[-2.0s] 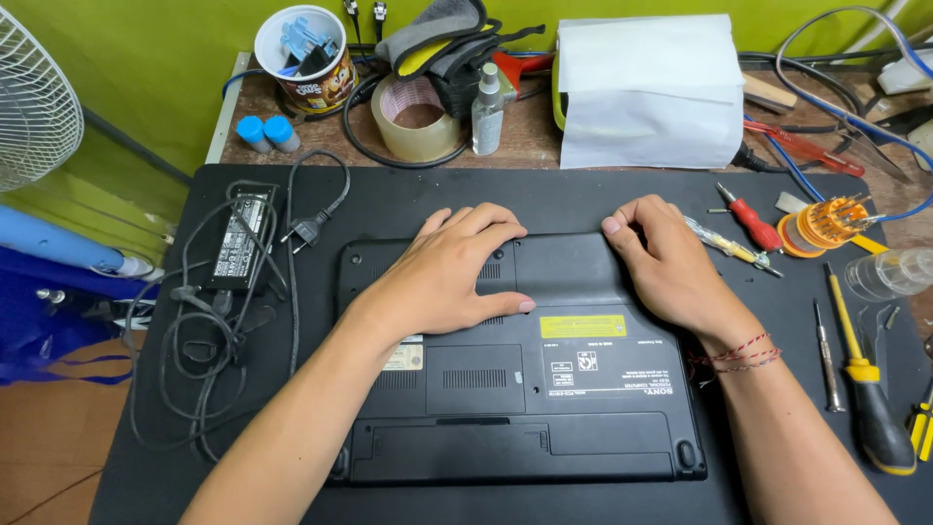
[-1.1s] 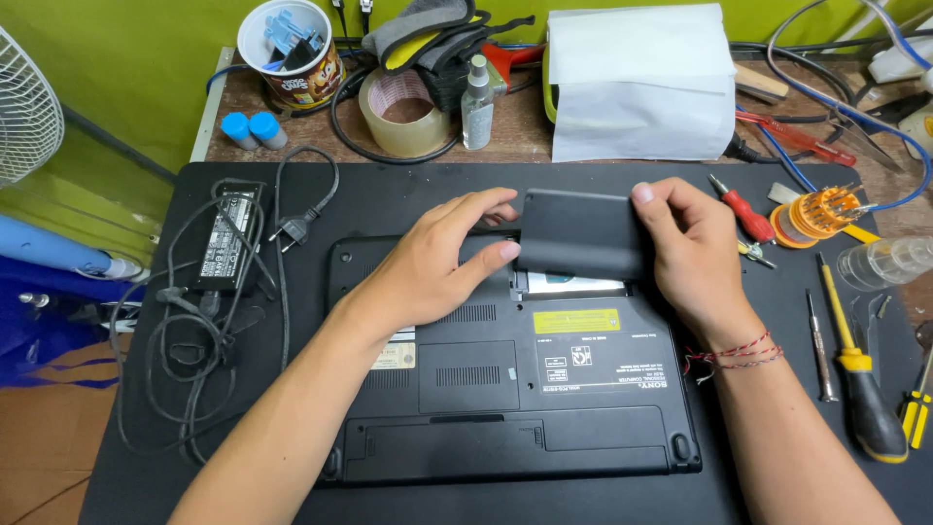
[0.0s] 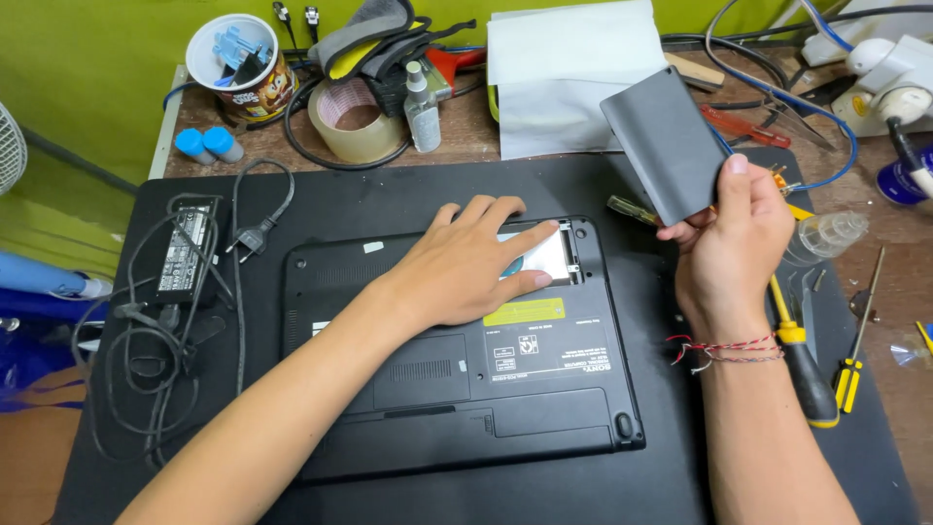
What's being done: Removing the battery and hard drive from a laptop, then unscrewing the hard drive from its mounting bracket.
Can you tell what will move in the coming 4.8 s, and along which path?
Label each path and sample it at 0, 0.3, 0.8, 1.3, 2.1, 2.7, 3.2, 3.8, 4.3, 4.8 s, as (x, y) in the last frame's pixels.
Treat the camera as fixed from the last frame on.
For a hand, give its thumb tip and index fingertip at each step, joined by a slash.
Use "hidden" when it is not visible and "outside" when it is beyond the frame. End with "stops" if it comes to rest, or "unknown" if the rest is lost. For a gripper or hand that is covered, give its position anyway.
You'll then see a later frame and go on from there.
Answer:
black plastic hard drive cover: (666, 146) (657, 148) (655, 150) (648, 150) (637, 157) (636, 157) (635, 157) (622, 144) (529, 196) (526, 183)
left hand: (543, 278)/(553, 224) (552, 275)/(555, 229) (546, 271)/(554, 234) (546, 269)/(553, 226) (553, 271)/(556, 206) (543, 248)/(545, 229) (544, 250)/(551, 227) (485, 185)/(498, 174) (447, 172)/(464, 189) (476, 205)/(458, 168)
right hand: (738, 161)/(716, 179) (730, 162)/(708, 180) (733, 163)/(707, 176) (727, 163)/(703, 176) (715, 167)/(695, 178) (715, 167)/(693, 178) (716, 167)/(693, 178) (688, 169)/(678, 161) (595, 205)/(581, 210) (590, 209)/(570, 206)

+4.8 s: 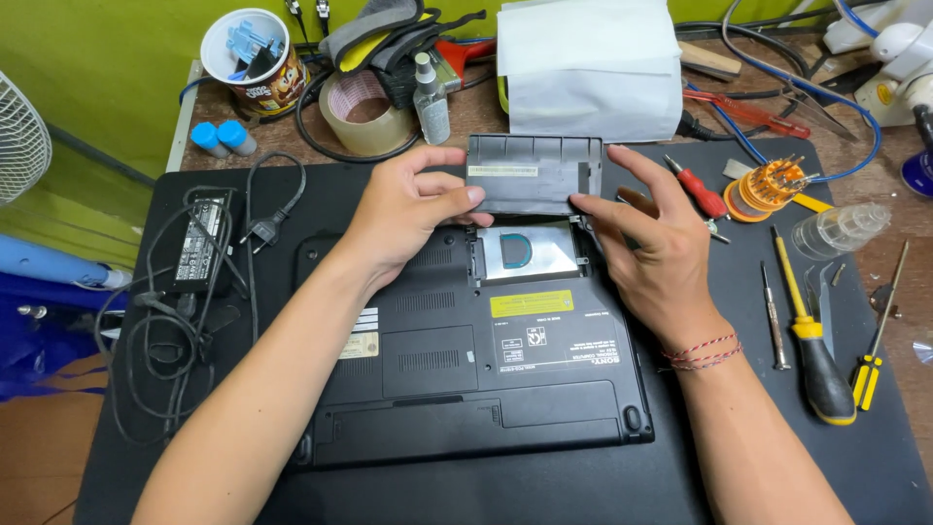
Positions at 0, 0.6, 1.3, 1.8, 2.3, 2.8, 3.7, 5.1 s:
black plastic hard drive cover: (534, 175) (501, 175) (503, 179) (505, 169) (539, 207) (542, 256) (513, 285) (514, 273)
left hand: (483, 197)/(466, 160) (462, 189)/(444, 171) (446, 202)/(455, 196) (457, 186)/(449, 190) (482, 180)/(486, 203) (474, 250)/(475, 231) (448, 295)/(460, 280) (450, 315)/(453, 322)
right hand: (598, 201)/(578, 198) (604, 203)/(595, 195) (597, 207)/(589, 199) (601, 200)/(592, 187) (599, 197)/(595, 199) (597, 223)/(595, 201) (567, 247)/(565, 234) (575, 285)/(588, 295)

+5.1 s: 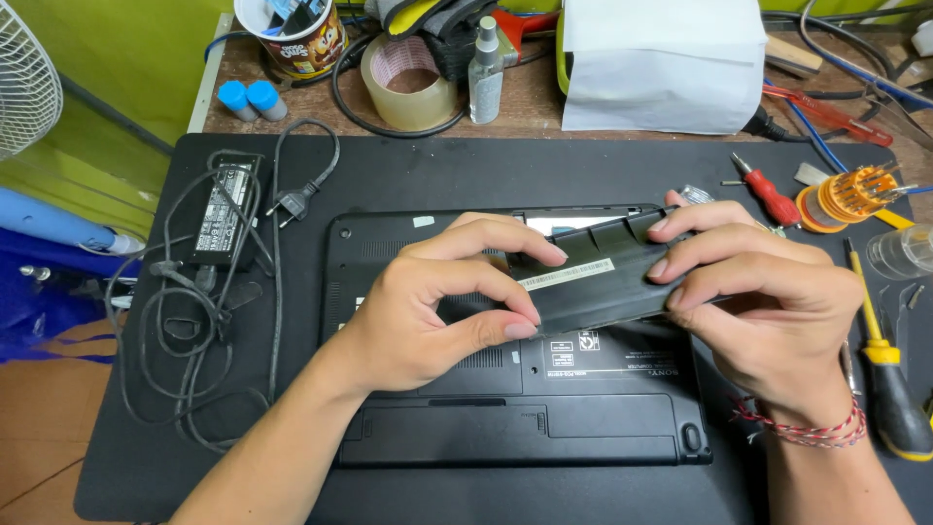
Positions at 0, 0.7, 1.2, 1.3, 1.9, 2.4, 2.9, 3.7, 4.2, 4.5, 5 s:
black plastic hard drive cover: (601, 274) (613, 268) (601, 276) (602, 279) (618, 283) (612, 277) (593, 294) (593, 323) (573, 313) (557, 282) (549, 272)
left hand: (532, 319)/(531, 326) (531, 375)/(526, 242) (536, 376)/(525, 232) (540, 379)/(523, 235) (546, 366)/(531, 217) (538, 361)/(523, 216) (497, 353)/(504, 212) (543, 433)/(514, 270) (543, 416)/(509, 272) (551, 379)/(518, 273) (554, 343)/(531, 275)
right hand: (666, 293)/(679, 305) (687, 298)/(706, 313) (669, 318)/(683, 325) (670, 315)/(686, 327) (698, 279)/(685, 318) (646, 270)/(769, 273) (644, 351)/(779, 289) (650, 336)/(673, 293) (624, 342)/(639, 279) (591, 350)/(600, 315) (549, 359)/(549, 349)

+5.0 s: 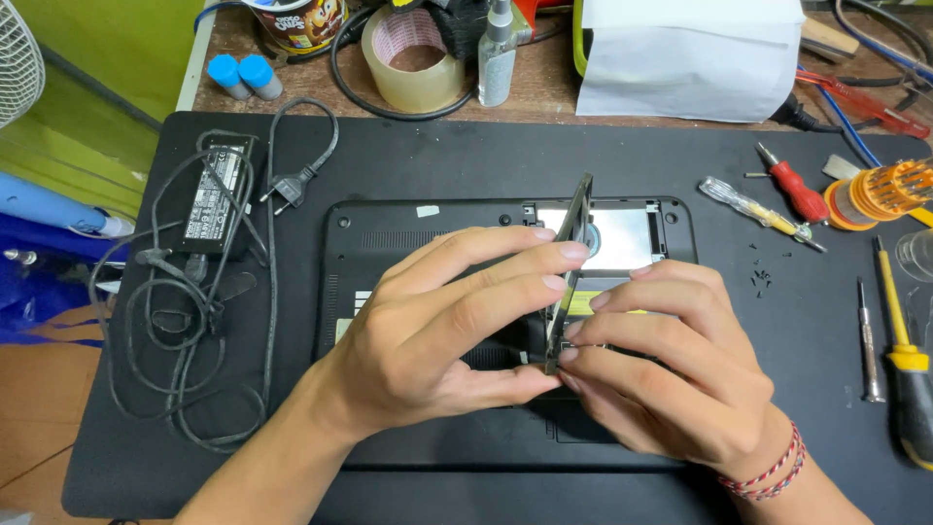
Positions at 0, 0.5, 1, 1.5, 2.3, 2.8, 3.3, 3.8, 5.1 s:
black plastic hard drive cover: (570, 274) (566, 274) (550, 289) (545, 282) (542, 280) (533, 262) (537, 262) (535, 268) (532, 268)
left hand: (573, 351)/(553, 280) (576, 361)/(547, 277) (574, 373)/(558, 276) (564, 376)/(558, 305) (562, 368)/(555, 306) (568, 339)/(552, 318) (548, 333)/(563, 319) (544, 325)/(563, 322) (552, 353)/(558, 322)
right hand: (568, 369)/(567, 358) (577, 365)/(576, 353) (586, 370)/(576, 358) (594, 363)/(577, 369) (581, 358)/(572, 354) (566, 357)/(565, 347) (559, 355)/(573, 358) (556, 358)/(579, 359) (559, 371)/(554, 362)

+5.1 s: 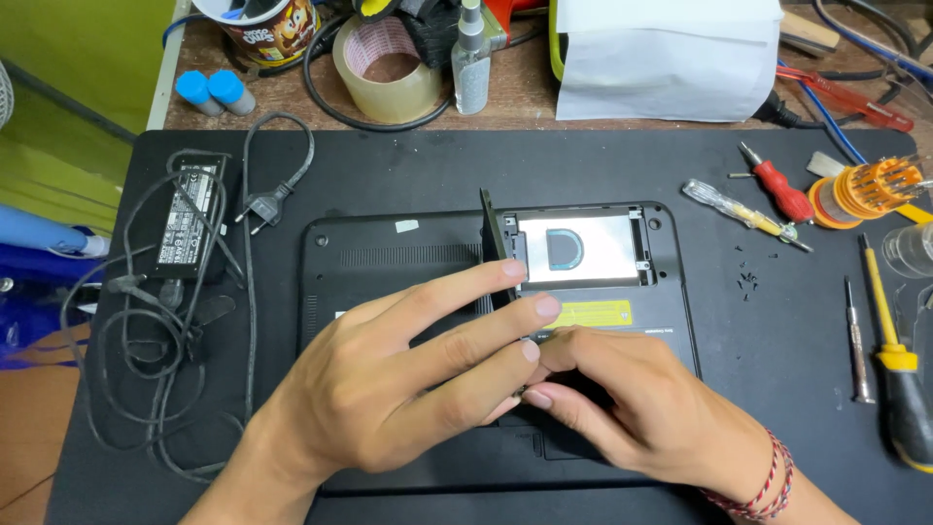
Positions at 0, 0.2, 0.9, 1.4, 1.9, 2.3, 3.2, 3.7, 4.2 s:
black plastic hard drive cover: (504, 292) (502, 288) (502, 294) (506, 299) (512, 306) (529, 320) (521, 313) (514, 308) (515, 333)
left hand: (525, 385)/(528, 355) (517, 377)/(523, 347) (522, 378)/(519, 359) (530, 386)/(519, 362) (538, 390)/(525, 366) (537, 424)/(510, 346) (531, 406)/(506, 347) (536, 402)/(536, 334) (506, 417)/(511, 387)
right hand: (538, 396)/(533, 385) (537, 394)/(533, 383) (538, 390)/(535, 388) (541, 394)/(539, 392) (543, 401)/(531, 408) (547, 420)/(552, 424) (544, 404)/(545, 391) (546, 391)/(544, 390) (548, 417)/(544, 413)

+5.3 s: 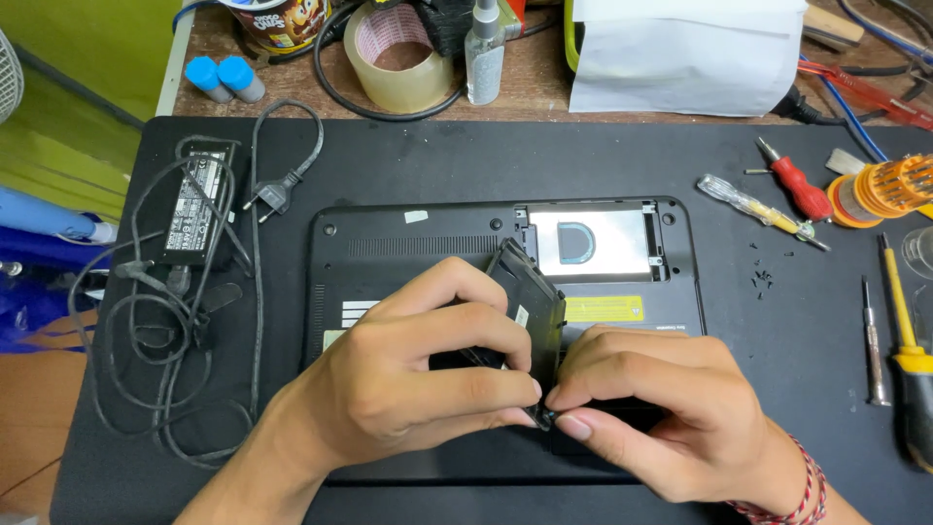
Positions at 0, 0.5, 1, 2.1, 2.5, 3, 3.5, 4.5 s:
black plastic hard drive cover: (528, 324) (525, 323) (524, 321) (527, 302) (538, 290) (540, 286) (534, 274) (529, 274)
left hand: (527, 416)/(530, 386) (533, 425)/(527, 384) (523, 413)/(526, 383) (530, 402)/(533, 369) (539, 381)/(511, 387) (538, 383)/(515, 378) (536, 362)/(505, 375) (526, 354)/(512, 350)
right hand: (563, 417)/(557, 402) (570, 405)/(560, 403) (569, 402)/(558, 390) (554, 412)/(554, 394) (554, 405)/(556, 401) (555, 405)/(553, 378) (557, 382)/(554, 381) (557, 376)/(550, 341)

